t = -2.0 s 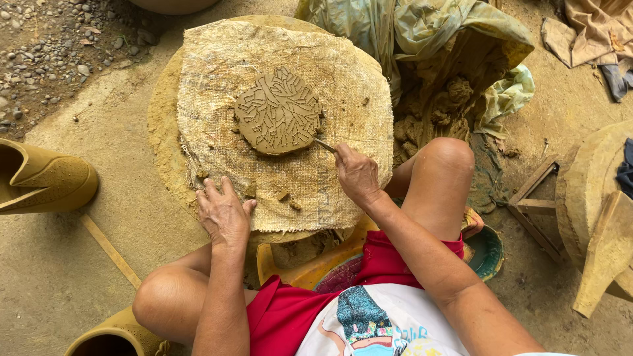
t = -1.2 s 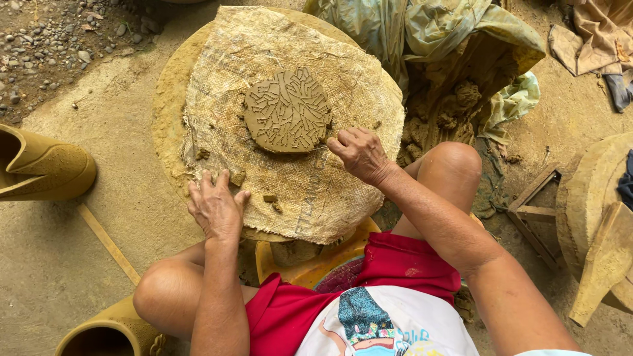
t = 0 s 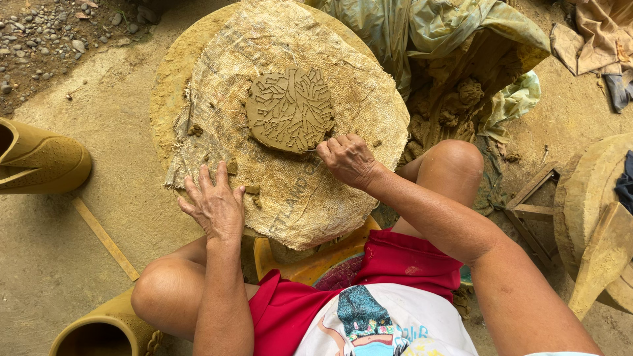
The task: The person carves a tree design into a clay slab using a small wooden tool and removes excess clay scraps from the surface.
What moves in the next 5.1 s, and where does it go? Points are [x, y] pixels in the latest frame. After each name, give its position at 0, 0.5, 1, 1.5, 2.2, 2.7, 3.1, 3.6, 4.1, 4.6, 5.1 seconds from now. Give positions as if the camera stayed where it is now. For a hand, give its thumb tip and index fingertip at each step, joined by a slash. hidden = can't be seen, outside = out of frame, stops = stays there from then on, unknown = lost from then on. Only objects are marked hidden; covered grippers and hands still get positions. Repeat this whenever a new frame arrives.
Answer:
small carving knife: [316, 150] [311, 155] [315, 156] [320, 158] [317, 145] [312, 144] [333, 163] [315, 144] [315, 139] stops
carved clay slab: [290, 111] [290, 111] [290, 111] [285, 105] [286, 104] [286, 104] [282, 106] [281, 103] stops
left hand: [243, 190]/[221, 163] [236, 188]/[222, 164] [283, 189]/[254, 161] [244, 179]/[227, 165] [258, 188]/[235, 168] [257, 187]/[233, 168] [262, 183]/[234, 177] [247, 196]/[227, 160] [254, 202]/[234, 168] [259, 202]/[237, 168] [263, 203]/[241, 174]
right hand: [326, 145]/[331, 149] [329, 157]/[329, 163] [314, 184]/[312, 193] [333, 164]/[334, 176] [330, 151]/[331, 160] [333, 150]/[328, 158] [346, 173]/[346, 183] [320, 158]/[320, 165] [320, 150]/[320, 158] [320, 146]/[320, 154] [325, 146]/[325, 154]

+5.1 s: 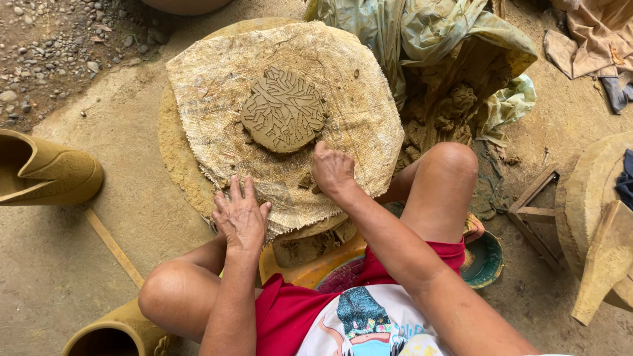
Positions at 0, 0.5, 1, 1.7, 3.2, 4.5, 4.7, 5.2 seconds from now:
small carving knife: [316, 142] [334, 146] [334, 140] [334, 131] hidden [334, 139] [331, 136] [329, 130]
left hand: [269, 207]/[247, 180] [276, 198]/[251, 179] [299, 198]/[296, 191] [265, 202]/[248, 178] [271, 191]/[258, 190] [278, 189]/[243, 181] [265, 194]/[244, 178] [255, 185]/[229, 159]
right hand: [327, 152]/[327, 160] [342, 155]/[342, 163] [312, 195]/[311, 194] [346, 131]/[347, 142] [327, 168]/[325, 177] [339, 150]/[338, 151] [334, 146]/[334, 152] [334, 143]/[333, 146]

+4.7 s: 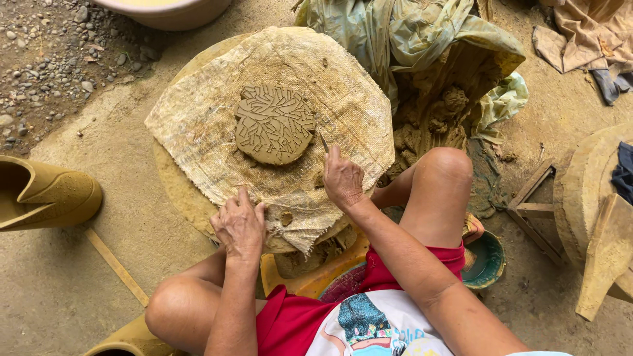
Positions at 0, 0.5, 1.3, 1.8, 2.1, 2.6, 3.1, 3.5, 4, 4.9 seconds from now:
small carving knife: [325, 144] [323, 139] [314, 129] [313, 128] [313, 131] [331, 136] [328, 139] [326, 141] [318, 138] [317, 141]
woven sack mat: [275, 135] [273, 129] [273, 128] [273, 128] [273, 128] [274, 128] [269, 122] [278, 127] stops
left hand: [263, 206]/[241, 191] [252, 197]/[225, 173] [260, 204]/[226, 186] [259, 203]/[226, 183] [257, 204]/[226, 182] [247, 199]/[226, 182] [291, 197]/[289, 192] [264, 208]/[224, 179] [258, 206]/[231, 173] [255, 207]/[230, 174]
right hand: [329, 155]/[329, 160] [328, 152]/[328, 155] [320, 139]/[321, 146] [321, 142]/[319, 149] [321, 143]/[320, 150] [337, 140]/[337, 151] [312, 186]/[307, 187] [339, 145]/[342, 156] [330, 142]/[333, 153] [341, 144]/[336, 153]

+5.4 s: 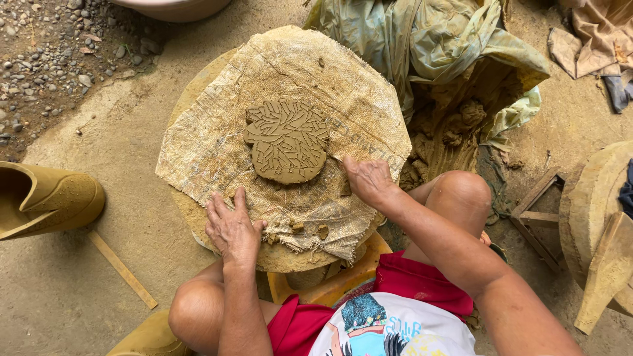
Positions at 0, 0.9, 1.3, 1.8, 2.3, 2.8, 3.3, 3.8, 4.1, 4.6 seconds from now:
small carving knife: [336, 158] [332, 155] [329, 154] [326, 154] [325, 151] [326, 152] [327, 151] [330, 152] stops
left hand: [265, 223]/[239, 188] [289, 212]/[286, 214] [264, 220]/[222, 191] [263, 220]/[223, 192] [266, 221]/[225, 193] [270, 221]/[230, 196] [266, 217]/[225, 191] [277, 200]/[241, 190] [288, 210]/[294, 204] [268, 210]/[238, 201]
right hand: [362, 165]/[357, 174] [316, 202]/[318, 211] [340, 162]/[341, 174] [339, 165]/[337, 174] [341, 163]/[336, 170] [342, 163]/[337, 170] [343, 165]/[339, 173] [349, 176]/[352, 188] [324, 202]/[323, 211] [344, 163]/[344, 171]

